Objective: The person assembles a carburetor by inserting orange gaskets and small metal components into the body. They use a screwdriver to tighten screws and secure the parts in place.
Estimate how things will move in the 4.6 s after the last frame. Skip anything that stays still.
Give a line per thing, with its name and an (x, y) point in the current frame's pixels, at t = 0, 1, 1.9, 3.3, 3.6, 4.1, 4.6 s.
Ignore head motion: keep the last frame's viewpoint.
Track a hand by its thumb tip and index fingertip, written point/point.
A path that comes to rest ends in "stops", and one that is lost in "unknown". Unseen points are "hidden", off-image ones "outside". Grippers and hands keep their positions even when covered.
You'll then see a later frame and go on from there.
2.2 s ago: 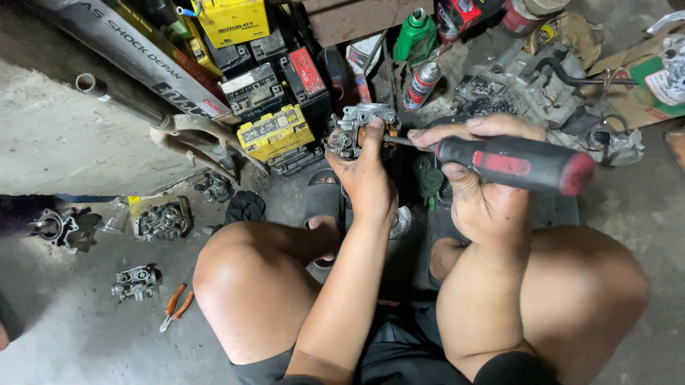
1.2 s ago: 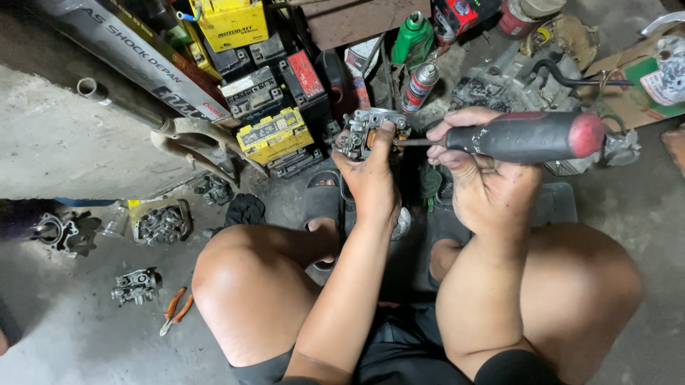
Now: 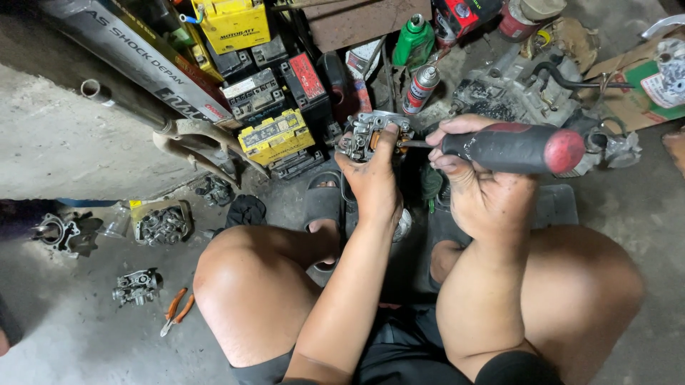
black and red screwdriver: (491, 148) (491, 148) (471, 160) (512, 154) (509, 154) stops
right hand: (443, 154)/(450, 128) (440, 155)/(449, 129) (407, 174)/(446, 138) (459, 158)/(468, 138) (459, 159)/(465, 139) (457, 157)/(461, 138) (464, 165)/(462, 141)

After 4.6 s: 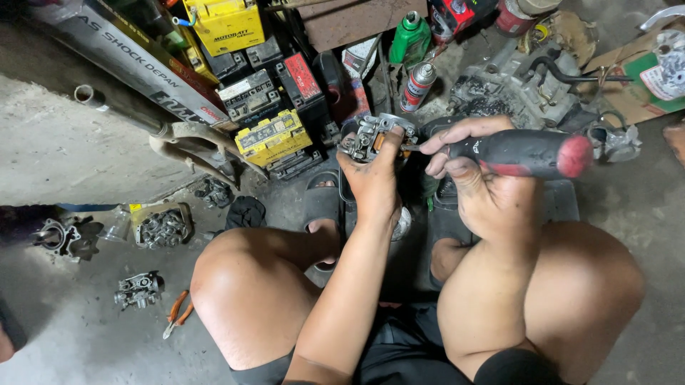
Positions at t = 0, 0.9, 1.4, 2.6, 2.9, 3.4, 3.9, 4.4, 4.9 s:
black and red screwdriver: (499, 152) (503, 152) (501, 152) (500, 150) (477, 164) (495, 153) (475, 149) (495, 147) (494, 145)
left hand: (393, 130)/(353, 135) (395, 131)/(340, 150) (395, 130)/(344, 146) (397, 131)/(356, 133) (401, 130)/(358, 136) (395, 129)/(354, 136) (399, 131)/(362, 135) (397, 130)/(352, 141) (394, 128)/(351, 142)
right hand: (458, 164)/(457, 139) (452, 154)/(468, 140) (453, 156)/(467, 140) (449, 155)/(467, 139) (415, 179)/(451, 147) (439, 158)/(453, 132) (407, 163)/(440, 145) (417, 157)/(463, 120) (465, 153)/(483, 131)

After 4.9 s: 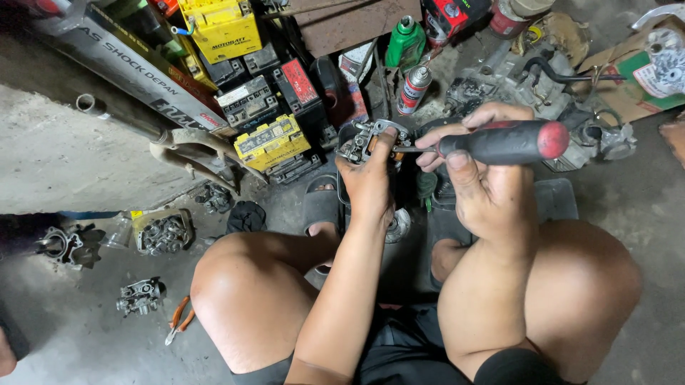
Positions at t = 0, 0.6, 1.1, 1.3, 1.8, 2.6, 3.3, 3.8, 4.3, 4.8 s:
metal carburetor with orange insert: (372, 141) (373, 141) (373, 141) (373, 142) (374, 142) (371, 142) (377, 143) (379, 138) (384, 125) (398, 130)
black and red screwdriver: (485, 144) (486, 144) (486, 145) (485, 145) (472, 151) (476, 143) (489, 137) (463, 126) (506, 99) (480, 66)
left hand: (388, 130)/(347, 145) (390, 131)/(347, 144) (392, 132)/(353, 138) (391, 132)/(347, 146) (393, 134)/(350, 144) (390, 133)/(338, 151) (394, 133)/(360, 139) (407, 123)/(360, 145) (402, 110)/(368, 121) (424, 115)/(369, 145)
right hand: (456, 152)/(474, 131) (457, 152)/(475, 132) (457, 150)/(476, 134) (456, 150)/(476, 133) (439, 161)/(461, 137) (435, 149)/(454, 132) (458, 155)/(455, 125) (420, 141)/(437, 116) (456, 122)/(466, 98) (445, 107)/(443, 74)

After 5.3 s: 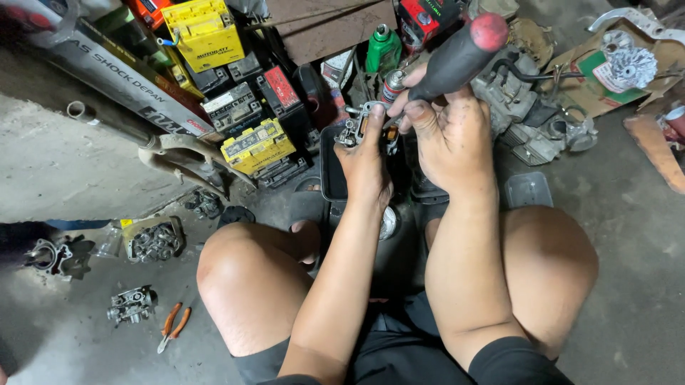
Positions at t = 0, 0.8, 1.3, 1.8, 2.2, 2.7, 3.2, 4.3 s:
metal carburetor with orange insert: (361, 124) (357, 126) (357, 134) (351, 132) stops
black and red screwdriver: (443, 72) (421, 81) (405, 80) (411, 73) (411, 78) (418, 80) (402, 72) (415, 83)
left hand: (377, 109)/(335, 144) (370, 109)/(341, 124) (380, 122)/(344, 143) (366, 107)/(335, 138) (371, 103)/(337, 140) (367, 104)/(334, 139) (370, 113)/(336, 146) (363, 107)/(333, 139)
right hand: (413, 102)/(407, 86) (381, 105)/(394, 89) (367, 110)/(383, 100) (380, 104)/(382, 82) (373, 106)/(387, 89) (385, 111)/(388, 92) (373, 110)/(377, 105) (367, 114)/(376, 111)

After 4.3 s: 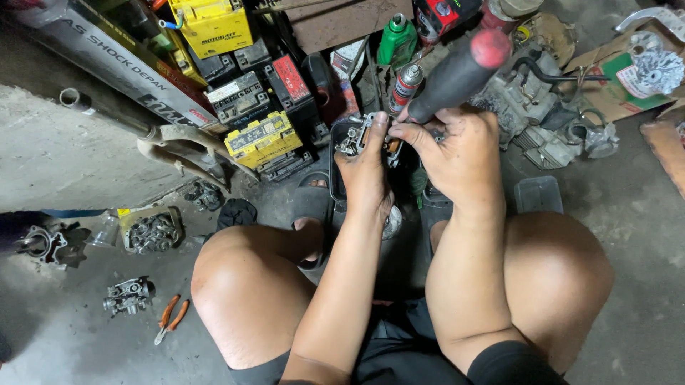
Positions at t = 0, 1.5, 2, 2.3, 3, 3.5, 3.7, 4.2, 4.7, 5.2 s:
black and red screwdriver: (445, 87) (475, 86) (469, 94) (466, 97) (411, 92) (432, 76) (433, 85) (436, 102) (443, 104) (446, 92)
left hand: (384, 108)/(346, 138) (385, 119)/(352, 138) (387, 119)/(353, 130) (390, 120)/(349, 133) (394, 129)/(356, 145) (393, 122)/(354, 145) (391, 120)/(350, 148) (381, 118)/(345, 151) (382, 115)/(344, 147) (387, 119)/(342, 153)
right hand: (390, 118)/(399, 115) (393, 127)/(430, 89) (416, 117)/(409, 123) (416, 118)/(423, 109) (391, 119)/(416, 104) (392, 121)/(399, 118) (387, 127)/(401, 120) (383, 126)/(392, 121) (385, 128)/(392, 121) (384, 125)/(406, 117)

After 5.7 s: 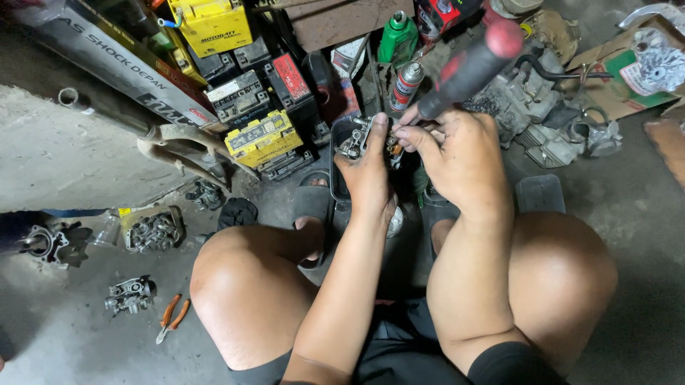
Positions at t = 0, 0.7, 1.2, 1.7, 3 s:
black and red screwdriver: (455, 82) (452, 76) (444, 113) (465, 99) (458, 75)
right hand: (399, 122)/(401, 121) (390, 123)/(399, 113) (368, 124)/(395, 121) (395, 128)/(400, 121) (403, 121)/(400, 117)

